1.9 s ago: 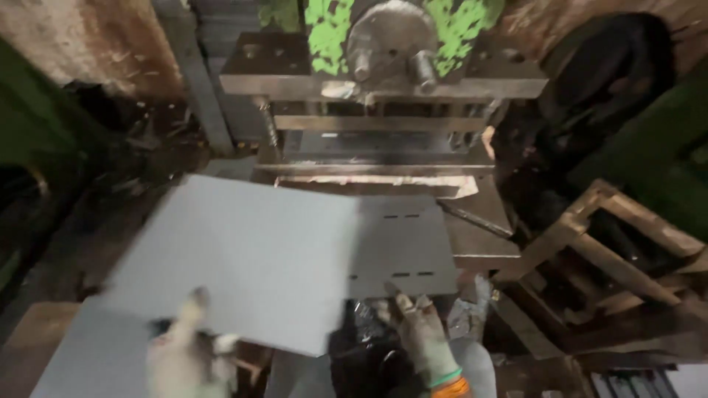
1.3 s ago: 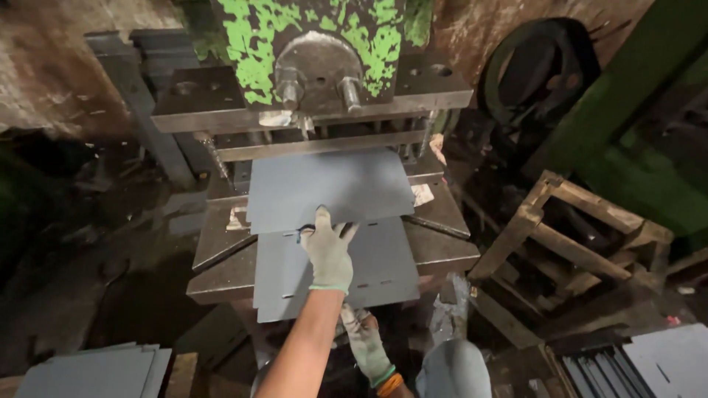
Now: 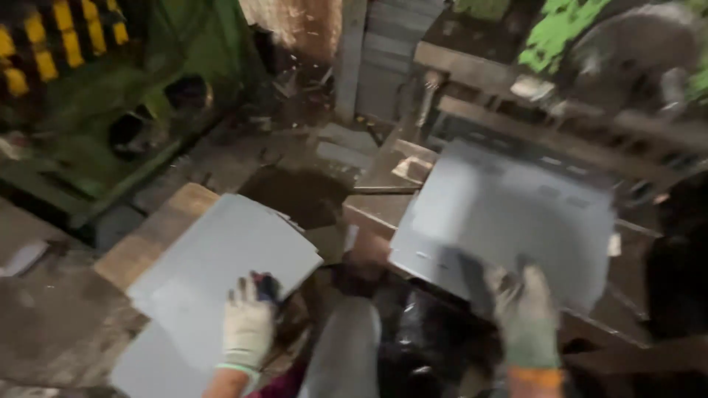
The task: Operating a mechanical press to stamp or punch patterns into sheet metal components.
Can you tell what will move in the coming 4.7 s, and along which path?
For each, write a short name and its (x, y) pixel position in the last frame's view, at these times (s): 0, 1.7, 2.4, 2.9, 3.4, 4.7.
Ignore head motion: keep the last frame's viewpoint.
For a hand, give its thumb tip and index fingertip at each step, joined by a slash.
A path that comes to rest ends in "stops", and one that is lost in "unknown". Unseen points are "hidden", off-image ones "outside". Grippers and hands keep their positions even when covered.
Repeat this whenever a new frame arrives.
grey metal sheet: (511, 221) (494, 325) (532, 185) (540, 191) (547, 210) (521, 296)
grey metal sheet: (221, 276) (547, 201) hidden hidden (554, 358) (596, 202)
left hand: (270, 306)/(259, 285) (487, 274)/(474, 277) (501, 212)/(490, 203) (515, 207)/(505, 209) (488, 293)/(480, 283) (525, 207)/(513, 215)
right hand: (531, 270)/(523, 257) (577, 388)/(546, 355) unknown

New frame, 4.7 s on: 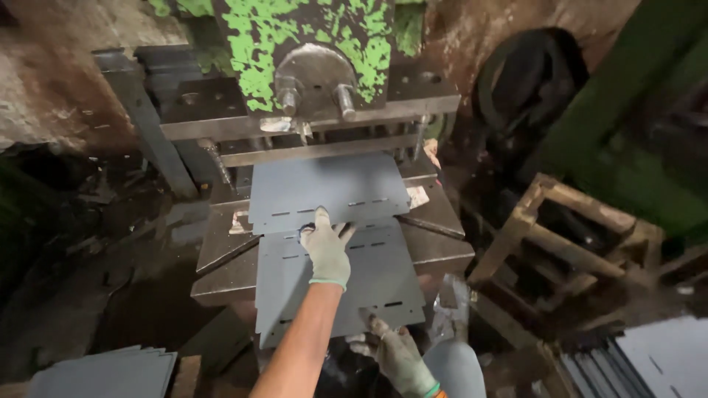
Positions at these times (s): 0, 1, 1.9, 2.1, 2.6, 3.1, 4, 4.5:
grey metal sheet: (348, 282) (329, 284) hidden hidden hidden hidden hidden hidden
grey metal sheet: (327, 192) (308, 212) (314, 271) (368, 278) stops
grey metal sheet: (100, 376) (100, 376) (97, 370) (278, 256) (338, 193) (342, 206) (359, 270) (372, 294)
left hand: (320, 208)/(321, 217) (286, 256)/(299, 260) (109, 319)/(99, 304) (237, 295)/(245, 296) (322, 217)/(323, 222) (322, 226)/(327, 225) outside outside
right hand: (377, 321)/(367, 311) (367, 220)/(359, 220) (361, 319)/(351, 309) (371, 316)/(359, 313) (377, 313)/(364, 316) (381, 295)/(363, 299) (391, 295)/(382, 292) (408, 324)/(395, 322)

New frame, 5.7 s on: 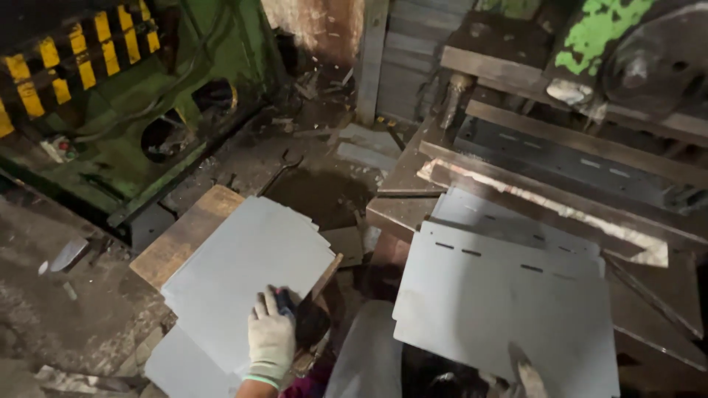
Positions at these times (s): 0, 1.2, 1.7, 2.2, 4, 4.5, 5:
grey metal sheet: hidden hidden hidden (525, 352) (550, 203) (566, 198) (542, 299)
grey metal sheet with stain: (246, 279) (582, 202) (577, 194) (569, 206) hidden (457, 288) (505, 204)
left hand: (283, 313)/(275, 285) (543, 207)/(526, 209) (540, 205)/(531, 213) (538, 283)/(519, 281) (531, 210)/(516, 215) (455, 268)/(442, 272) (477, 213)/(469, 228)

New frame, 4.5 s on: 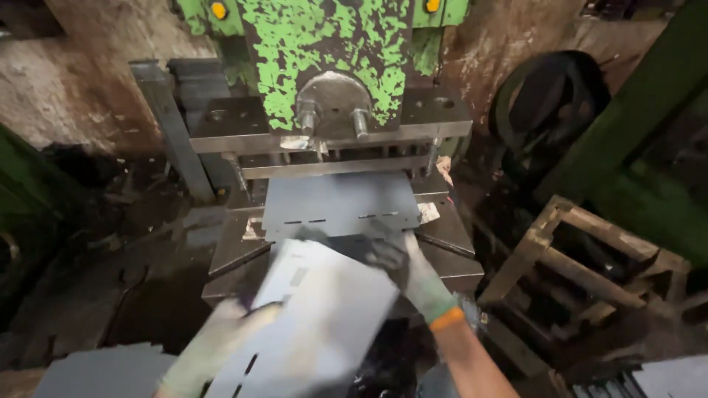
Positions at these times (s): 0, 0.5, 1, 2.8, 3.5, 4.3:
grey metal sheet: (340, 205) (372, 288) (367, 276) hidden hidden hidden
grey metal sheet with stain: (304, 326) (314, 227) (344, 202) (395, 271) (364, 284) (364, 284)
grey metal sheet: (105, 374) (105, 374) (105, 374) hidden (375, 226) (296, 275)
left hand: (278, 317)/(276, 325) (282, 254)/(286, 269) (337, 220)/(335, 227) unknown
right hand: (407, 237)/(381, 234) (395, 309)/(386, 298) (396, 313)/(382, 325) (388, 342)/(385, 321) (395, 325)/(377, 337) (390, 225)/(370, 226)

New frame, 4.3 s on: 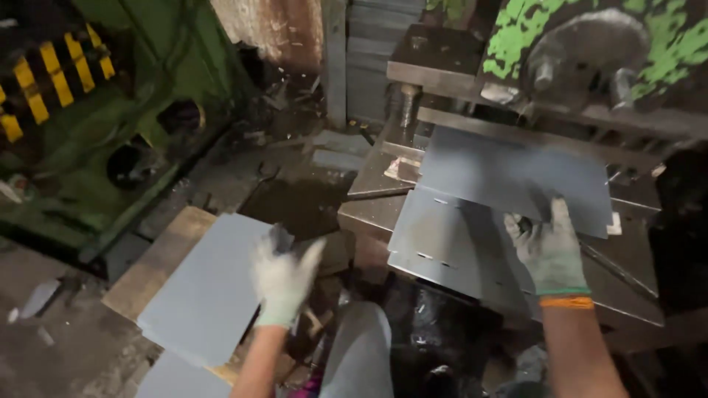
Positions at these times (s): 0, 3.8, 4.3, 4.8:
grey metal sheet: (514, 179) hidden hidden (471, 338)
grey metal sheet: (212, 287) (190, 267) (218, 278) (262, 257)
left hand: (322, 253)/(303, 258) (244, 230)/(234, 238) (299, 275)/(267, 253) (416, 310)/(423, 310)

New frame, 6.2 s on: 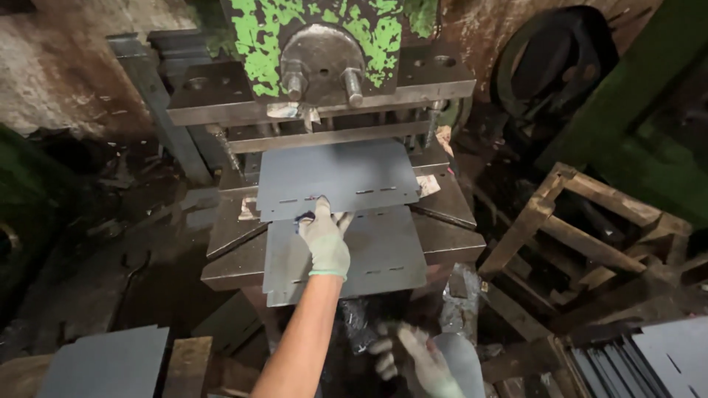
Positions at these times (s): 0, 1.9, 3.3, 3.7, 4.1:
grey metal sheet: (337, 179) (381, 233) stops
grey metal sheet: (102, 365) outside outside outside outside
left hand: (322, 201)/(322, 199) outside outside stops
right hand: (404, 331)/(384, 327) (264, 347)/(262, 348) (183, 310)/(188, 312) (178, 315)/(183, 315) (173, 320)/(178, 316)

